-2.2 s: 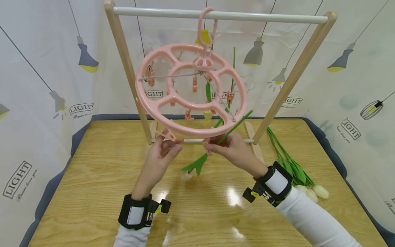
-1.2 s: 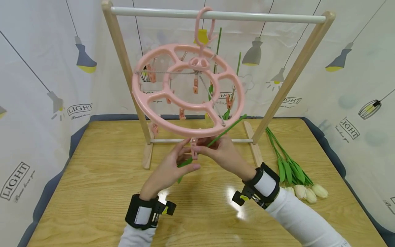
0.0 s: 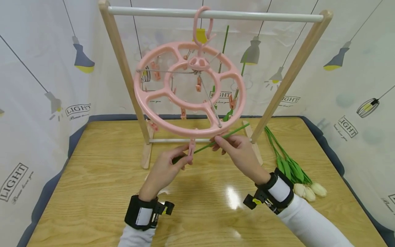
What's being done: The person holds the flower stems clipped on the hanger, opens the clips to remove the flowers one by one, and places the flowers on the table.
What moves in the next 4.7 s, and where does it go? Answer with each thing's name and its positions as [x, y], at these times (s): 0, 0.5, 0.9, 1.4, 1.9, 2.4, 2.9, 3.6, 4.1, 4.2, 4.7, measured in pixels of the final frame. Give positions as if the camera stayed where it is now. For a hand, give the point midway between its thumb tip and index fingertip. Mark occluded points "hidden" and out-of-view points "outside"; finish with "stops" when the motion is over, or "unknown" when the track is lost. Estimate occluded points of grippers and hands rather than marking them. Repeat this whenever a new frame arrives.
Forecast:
pink tulip: [199, 150] [200, 150] [200, 150] [199, 150] [198, 148] [199, 149] [200, 150] [200, 148] [208, 150] [211, 150] [230, 146]
left hand: [194, 149] [196, 150] [197, 150] [194, 142] [197, 141] [199, 142] [198, 143] [194, 141] [187, 138] [185, 138] [181, 134]
right hand: [214, 139] [230, 131] [234, 128] [231, 130] [229, 131] [228, 130] [225, 130] [226, 130] [233, 129] [236, 128] [247, 121]

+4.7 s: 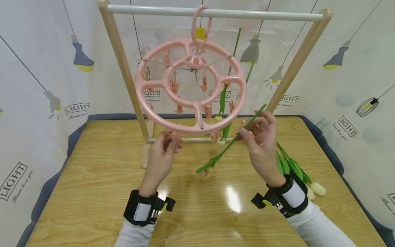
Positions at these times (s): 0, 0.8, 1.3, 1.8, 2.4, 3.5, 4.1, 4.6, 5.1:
pink tulip: [229, 145] [251, 134] [268, 128] [284, 123] [304, 117] [318, 130] [309, 145] [302, 147] [292, 147]
left hand: [180, 133] [174, 133] [172, 134] stops
right hand: [246, 120] [260, 113] [278, 105] [296, 94] [309, 86] [302, 103] [295, 121] [289, 130] [280, 134]

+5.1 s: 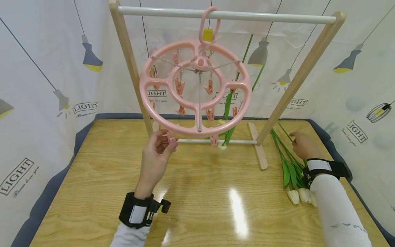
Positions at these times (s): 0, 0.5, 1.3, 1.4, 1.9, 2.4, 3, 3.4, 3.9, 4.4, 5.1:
pink tulip: [299, 151] [295, 158] [296, 162] [296, 162] [297, 164] [306, 169] stops
white tulip: [239, 113] [239, 113] [239, 113] [239, 113] [239, 113] [239, 113] [239, 113] [239, 113] [238, 117] [242, 121] [240, 130]
right hand: [287, 138] [286, 146] [285, 149] [285, 149] [287, 147] [280, 153] [246, 126] [233, 108] [233, 116] [235, 119] [229, 128]

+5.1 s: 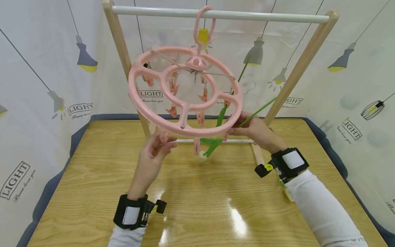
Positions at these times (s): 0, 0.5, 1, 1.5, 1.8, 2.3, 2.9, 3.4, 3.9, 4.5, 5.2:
pink round clip hanger: [186, 90] [186, 90] [186, 91] [190, 90] [196, 89] stops
white tulip: [235, 129] [232, 135] [227, 141] [220, 144] [213, 143] [208, 142] [205, 144] stops
left hand: [173, 140] [185, 142] [197, 151] [206, 153] [204, 151] [200, 151] [199, 150] [196, 149] [197, 147] [202, 140] [200, 138]
right hand: [226, 127] [223, 133] [218, 138] [206, 142] [201, 141] [203, 137] [223, 124] [233, 117] [232, 118] [229, 122] [228, 124]

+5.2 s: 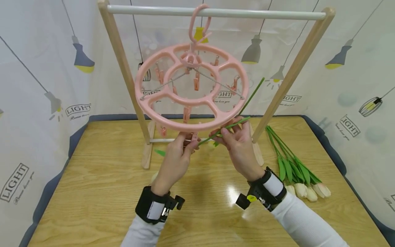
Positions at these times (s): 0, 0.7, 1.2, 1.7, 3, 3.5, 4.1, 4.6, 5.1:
white tulip: [200, 143] [201, 144] [208, 142] [223, 145] [288, 126] [312, 119] [320, 123] [302, 144] [294, 149]
left hand: [198, 137] [195, 138] [191, 137] [188, 136] [179, 133] stops
right hand: [226, 123] [223, 122] [229, 123] [248, 119] [301, 93] [331, 84] [317, 95] [298, 118] [286, 127]

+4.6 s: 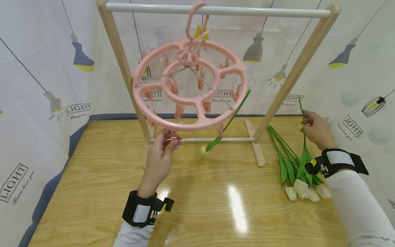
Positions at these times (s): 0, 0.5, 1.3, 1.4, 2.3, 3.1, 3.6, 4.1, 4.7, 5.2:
white tulip: [304, 144] [296, 150] [289, 160] [289, 160] [287, 160] [287, 162] [289, 162] [291, 162] stops
right hand: [300, 118] [288, 127] [277, 136] [276, 137] [273, 144] [272, 142] [272, 142] [277, 140] [280, 146] [253, 134]

